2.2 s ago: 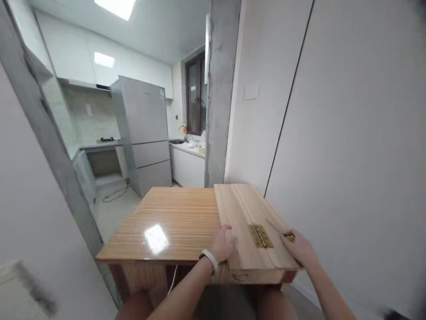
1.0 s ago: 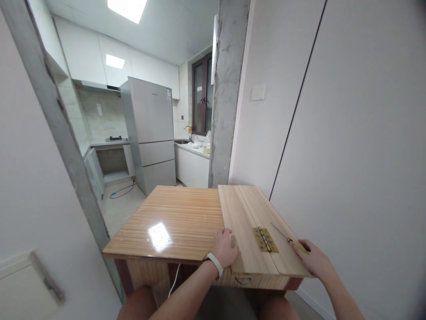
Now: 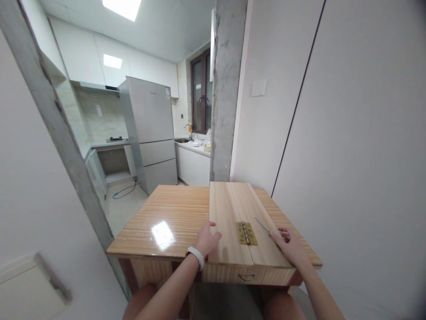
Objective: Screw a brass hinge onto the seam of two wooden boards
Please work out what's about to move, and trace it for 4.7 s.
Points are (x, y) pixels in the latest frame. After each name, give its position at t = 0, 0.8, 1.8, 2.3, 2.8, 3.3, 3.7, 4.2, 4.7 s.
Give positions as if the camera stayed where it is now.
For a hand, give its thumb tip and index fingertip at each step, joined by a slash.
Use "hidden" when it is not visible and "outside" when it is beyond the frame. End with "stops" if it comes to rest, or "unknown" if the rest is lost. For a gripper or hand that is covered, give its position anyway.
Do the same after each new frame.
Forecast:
pair of wooden boards with brass hinge: (239, 216) (211, 214) stops
yellow and black screwdriver: (270, 233) (236, 229) (232, 213) (217, 211) (215, 211) (211, 212) (208, 212) stops
left hand: (219, 234)/(215, 225) (186, 227)/(183, 222) (203, 223)/(204, 218) stops
right hand: (273, 233)/(277, 231) (236, 232)/(241, 227) (235, 215)/(237, 216) (218, 212)/(220, 211) (215, 211)/(217, 209) unknown

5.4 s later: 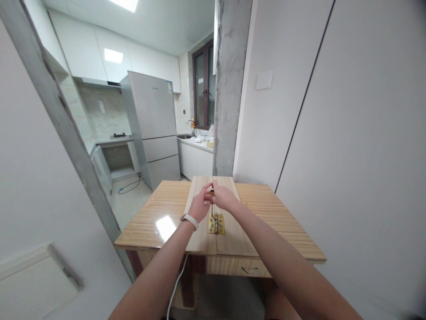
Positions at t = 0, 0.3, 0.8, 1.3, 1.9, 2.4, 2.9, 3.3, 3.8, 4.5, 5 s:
right hand: (208, 196)/(212, 188) (216, 219)/(220, 206) (213, 235)/(214, 216) stops

